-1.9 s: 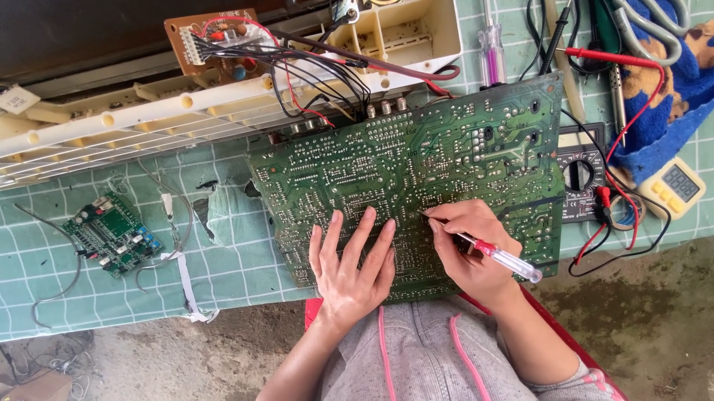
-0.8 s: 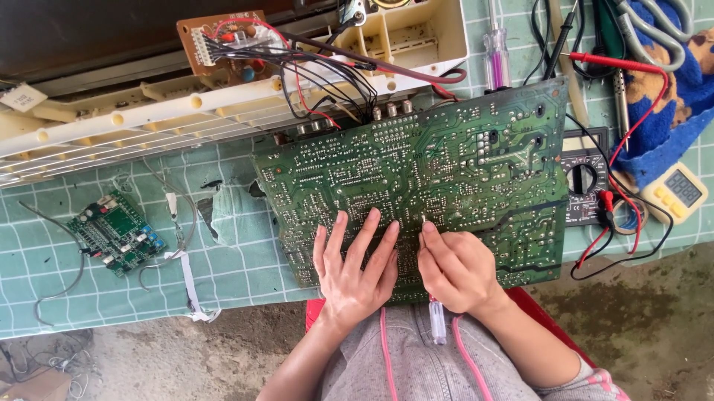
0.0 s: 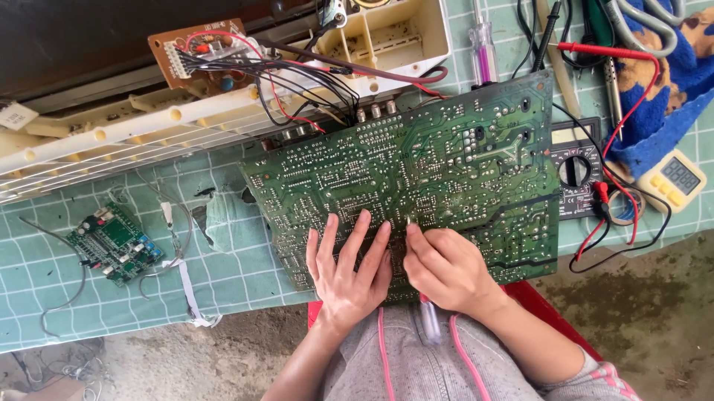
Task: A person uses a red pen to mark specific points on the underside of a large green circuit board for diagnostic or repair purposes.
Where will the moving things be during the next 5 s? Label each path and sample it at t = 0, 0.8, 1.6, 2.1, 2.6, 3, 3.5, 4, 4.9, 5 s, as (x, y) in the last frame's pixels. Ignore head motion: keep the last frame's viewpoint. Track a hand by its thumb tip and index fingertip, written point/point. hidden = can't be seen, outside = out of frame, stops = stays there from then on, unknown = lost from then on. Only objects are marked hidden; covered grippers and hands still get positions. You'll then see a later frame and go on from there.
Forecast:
small screwdriver with red and clear handle: (425, 299) (478, 280) (457, 291) (456, 291) (461, 287) (494, 270) (459, 284) (459, 283) (444, 287) (453, 285)
right hand: (404, 246)/(407, 257) (441, 227)/(448, 247) (438, 227)/(436, 249) (437, 229)/(437, 249) (439, 230)/(440, 246) (444, 232)/(454, 234) (425, 234)/(439, 243) (433, 228)/(444, 247) (431, 231)/(439, 252) (436, 227)/(442, 249)

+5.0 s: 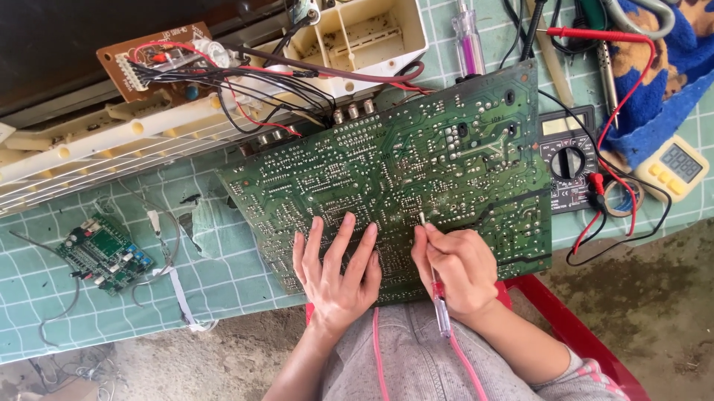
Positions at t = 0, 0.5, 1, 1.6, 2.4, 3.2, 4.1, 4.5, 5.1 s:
small screwdriver with red and clear handle: (438, 290) (442, 291) (457, 281) (440, 282) (507, 242) (506, 253) (508, 258) (517, 255) (537, 252)
large green circuit board: (396, 193) (395, 194) (397, 192) (400, 190) (393, 194) (392, 194) (392, 195) (393, 196) (386, 207)
left hand: (374, 251)/(379, 227) (373, 251)/(378, 227) (374, 252)/(379, 228) (375, 251)/(379, 228) (372, 251)/(377, 228) (372, 251)/(377, 227) (373, 251)/(377, 227) (349, 251)/(336, 229) (228, 257)/(213, 228)
right hand: (420, 230)/(427, 252) (414, 235)/(423, 254) (433, 223)/(442, 243) (433, 218)/(437, 247) (442, 201)/(461, 232) (445, 201)/(475, 237) (451, 202)/(483, 241) (458, 207)/(490, 240) (495, 202)/(507, 205)

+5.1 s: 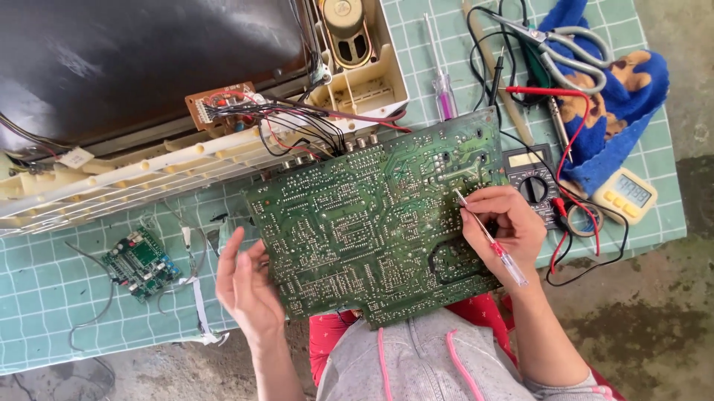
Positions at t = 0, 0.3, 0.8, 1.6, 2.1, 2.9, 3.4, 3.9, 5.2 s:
small screwdriver with red and clear handle: (496, 248) (503, 247) (468, 219) (466, 212) (465, 213) (466, 210) (466, 211) (466, 213) (474, 210)
left hand: (250, 257)/(240, 235) (257, 271)/(255, 231) (310, 252)/(282, 225) (282, 263)/(278, 248) (283, 261)/(295, 261) (282, 260)/(301, 264) (283, 260)/(300, 263) (282, 261)/(301, 260) (433, 269)/(404, 209)
right hand: (461, 210)/(470, 212) (462, 213)/(473, 218) (419, 198)/(430, 206) (420, 194)/(431, 201) (419, 193)/(432, 203) (421, 194)/(429, 201) (420, 196)/(430, 201) (421, 196)/(429, 203) (427, 193)/(433, 198)

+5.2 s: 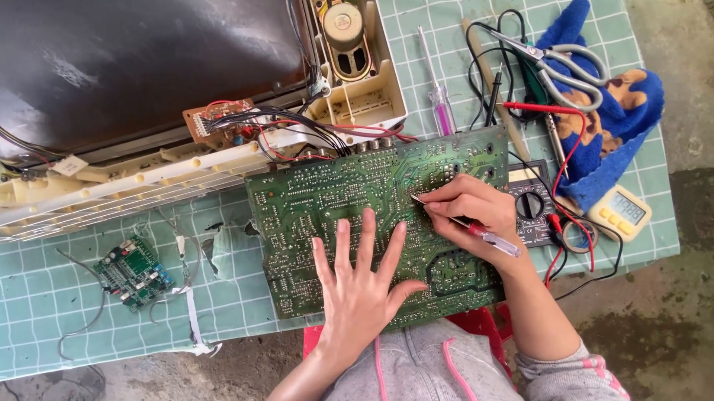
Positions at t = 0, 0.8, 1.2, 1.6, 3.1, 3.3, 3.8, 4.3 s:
small screwdriver with red and clear handle: (475, 229) (466, 243) (450, 258) (443, 256) (439, 256) (442, 259) (444, 260) (438, 262)
left hand: (431, 285)/(404, 225) (428, 275)/(404, 224) stops
right hand: (428, 210)/(434, 215) (426, 212)/(434, 219) (424, 214)/(426, 218) (422, 216)/(421, 222) (417, 218)/(419, 216) stops

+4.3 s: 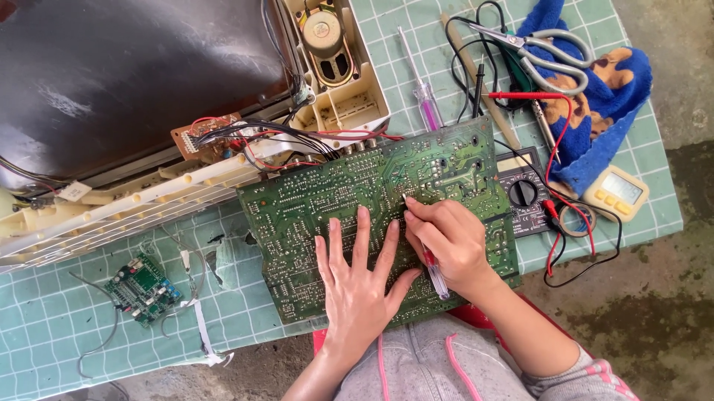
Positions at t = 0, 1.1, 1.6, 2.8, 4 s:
small screwdriver with red and clear handle: (430, 256) (432, 254) (428, 256) (440, 247) (444, 243)

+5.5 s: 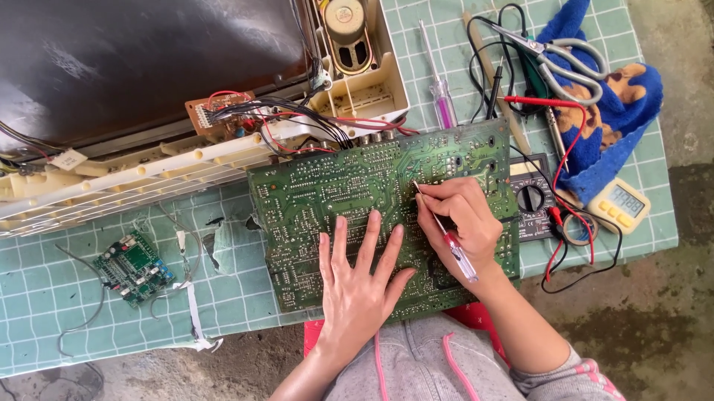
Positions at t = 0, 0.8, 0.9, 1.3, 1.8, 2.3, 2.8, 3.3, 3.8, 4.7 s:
small screwdriver with red and clear handle: (451, 239) (452, 239) (450, 239) (452, 243) (452, 249) (451, 242) (450, 239) (453, 238) (452, 239) (475, 204)
right hand: (419, 197)/(428, 210) (421, 194)/(429, 207) (421, 192)/(430, 206) (421, 193)/(432, 207) (422, 199)/(433, 215) (419, 198)/(430, 211) (419, 196)/(427, 207) (423, 190)/(430, 204) (420, 194)/(429, 207) (428, 181)/(432, 191)

